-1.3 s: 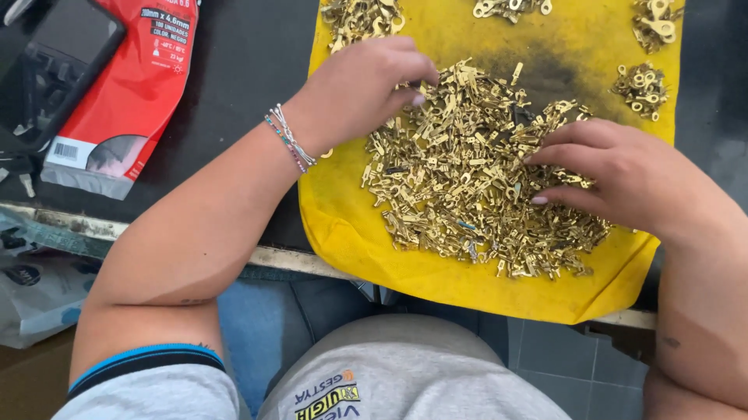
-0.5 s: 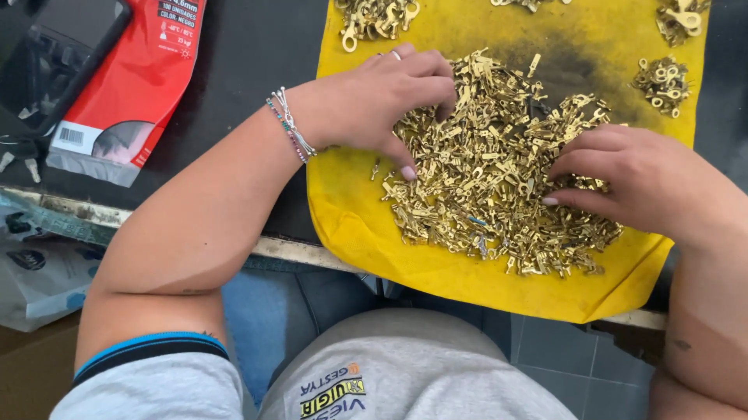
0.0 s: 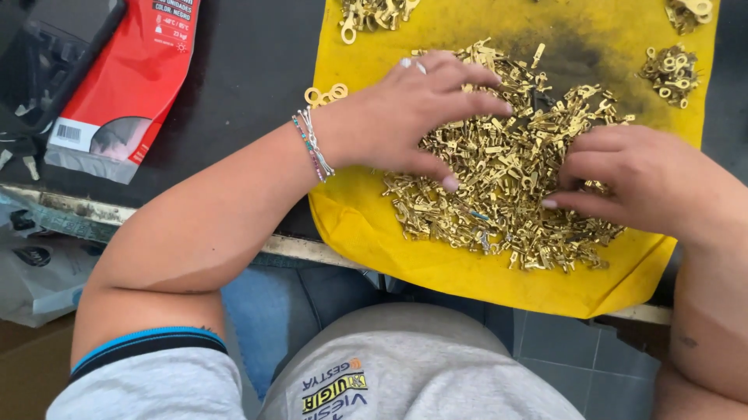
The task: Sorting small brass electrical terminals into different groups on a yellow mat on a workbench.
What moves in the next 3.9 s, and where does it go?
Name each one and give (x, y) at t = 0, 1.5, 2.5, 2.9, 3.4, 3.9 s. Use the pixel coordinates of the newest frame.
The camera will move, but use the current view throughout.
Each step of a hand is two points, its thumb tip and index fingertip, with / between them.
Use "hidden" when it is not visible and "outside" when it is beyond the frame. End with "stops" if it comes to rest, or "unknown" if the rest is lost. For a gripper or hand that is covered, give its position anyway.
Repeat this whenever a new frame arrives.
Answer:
left hand: (454, 192)/(505, 115) (475, 170)/(504, 100) (455, 163)/(478, 101) (466, 159)/(492, 83) (471, 152)/(485, 91) (470, 145)/(486, 90)
right hand: (552, 207)/(570, 187) (544, 193)/(538, 121) (551, 195)/(541, 140) (576, 183)/(586, 147) (605, 173)/(618, 158) (631, 155)/(622, 134)

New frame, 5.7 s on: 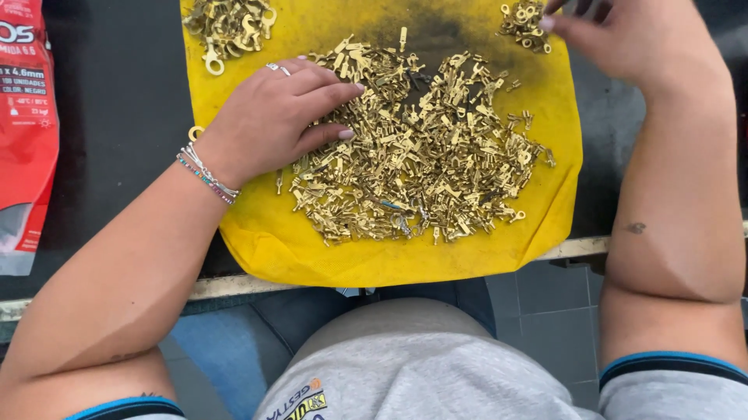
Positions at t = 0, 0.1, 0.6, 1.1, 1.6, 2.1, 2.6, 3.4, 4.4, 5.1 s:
left hand: (352, 133)/(356, 93) (352, 132)/(357, 94) (362, 167)/(380, 117) (370, 196)/(393, 139) (370, 176)/(390, 134) (372, 168)/(390, 134) (364, 148)/(382, 121) (353, 168)/(364, 157) (302, 146)/(304, 125) (318, 100)/(322, 85)
right hand: (541, 39)/(544, 23) (518, 77)/(506, 49) (451, 183)/(407, 131) (459, 160)/(432, 129) (458, 163)/(438, 138) (456, 149)/(447, 140) (449, 167)/(441, 153) (439, 171)/(414, 143) (452, 189)/(407, 134) (443, 178)/(423, 136)

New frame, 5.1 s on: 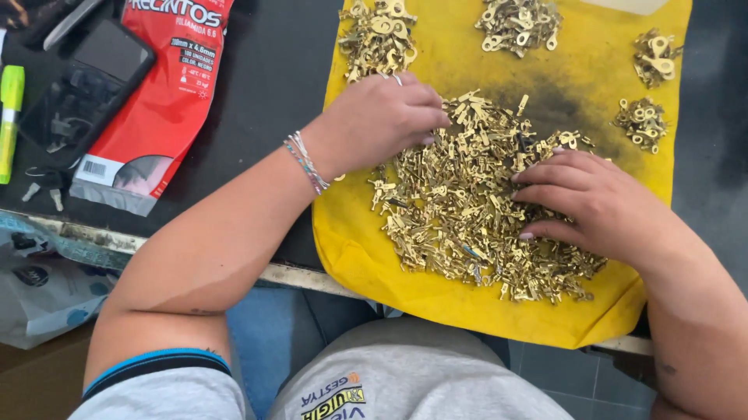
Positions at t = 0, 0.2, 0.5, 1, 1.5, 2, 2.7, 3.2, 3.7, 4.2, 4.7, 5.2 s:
left hand: (430, 139)/(440, 128) (436, 134)/(430, 136) (448, 165)/(466, 139) (470, 176)/(472, 154) (476, 165)/(476, 155) (474, 155)/(489, 148) (488, 186)/(506, 191) (500, 185)/(509, 184) (490, 187)/(494, 187) (476, 192)/(491, 184) (468, 194)/(480, 187) (465, 217)/(479, 192)
right hand: (524, 241)/(515, 196) (527, 240)/(519, 197) (523, 235)/(510, 185) (523, 217)/(521, 180) (555, 174)/(565, 157) (542, 180)/(544, 162) (517, 208)/(517, 184) (609, 147)/(610, 142) (664, 119)/(675, 113) (612, 164)/(613, 149) (606, 167)/(599, 163) (544, 193)/(547, 169)

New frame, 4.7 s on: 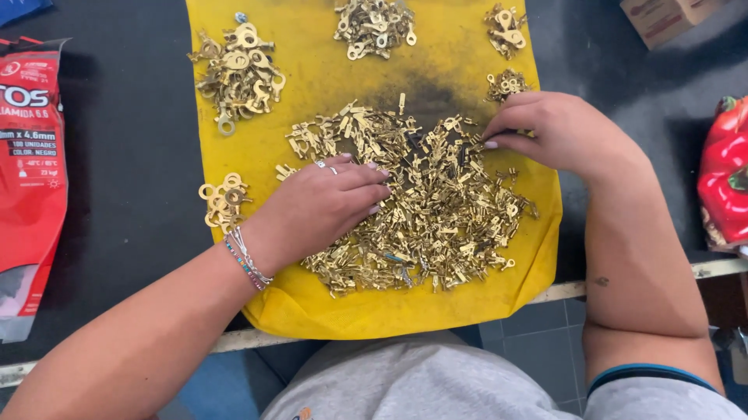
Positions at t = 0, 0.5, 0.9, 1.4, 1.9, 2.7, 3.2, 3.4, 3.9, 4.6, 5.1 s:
left hand: (376, 206)/(385, 195) (378, 229)/(385, 201) (370, 222)/(365, 202) (367, 241)/(376, 208) (374, 229)/(363, 223) (412, 276)/(402, 279) (411, 252)/(410, 239) (402, 226)/(410, 210) (400, 225)/(411, 177) (399, 225)/(412, 183) (376, 61)/(361, 1)
right hand: (493, 143)/(487, 140) (446, 183)/(442, 160) (448, 221)/(453, 206) (441, 235)/(431, 207) (427, 264)/(413, 253) (430, 263)/(432, 250) (441, 229)/(423, 219) (438, 205)/(427, 194) (417, 230)/(410, 211) (419, 219)/(418, 210) (444, 165)/(445, 154)

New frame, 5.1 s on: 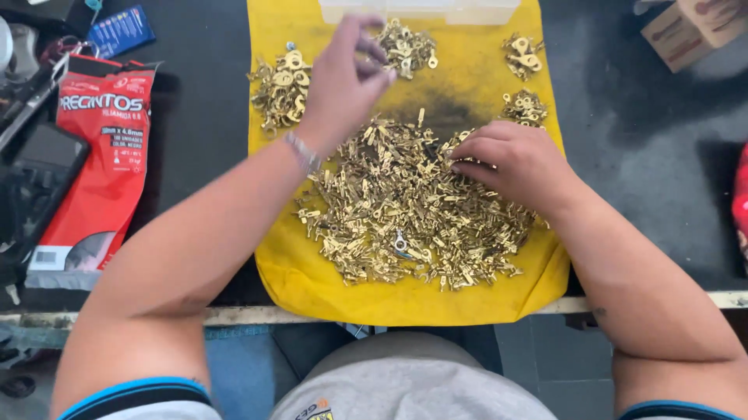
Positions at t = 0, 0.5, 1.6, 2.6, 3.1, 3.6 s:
silver ring terminal: hidden (554, 78) (559, 93) stops
silver ring terminal: (400, 243) (400, 243) (400, 243) (430, 206) (445, 188) (591, 93)
left hand: (396, 77)/(384, 28) (367, 66)/(365, 30) (381, 210)/(399, 177) (406, 216)/(408, 204) (400, 254)/(388, 231) (376, 233)/(376, 243)
right hand: (454, 170)/(456, 160) (553, 84)/(554, 72) (482, 201)/(481, 178) (421, 228)/(424, 210) (458, 184)/(459, 181) (596, 92)/(603, 99)

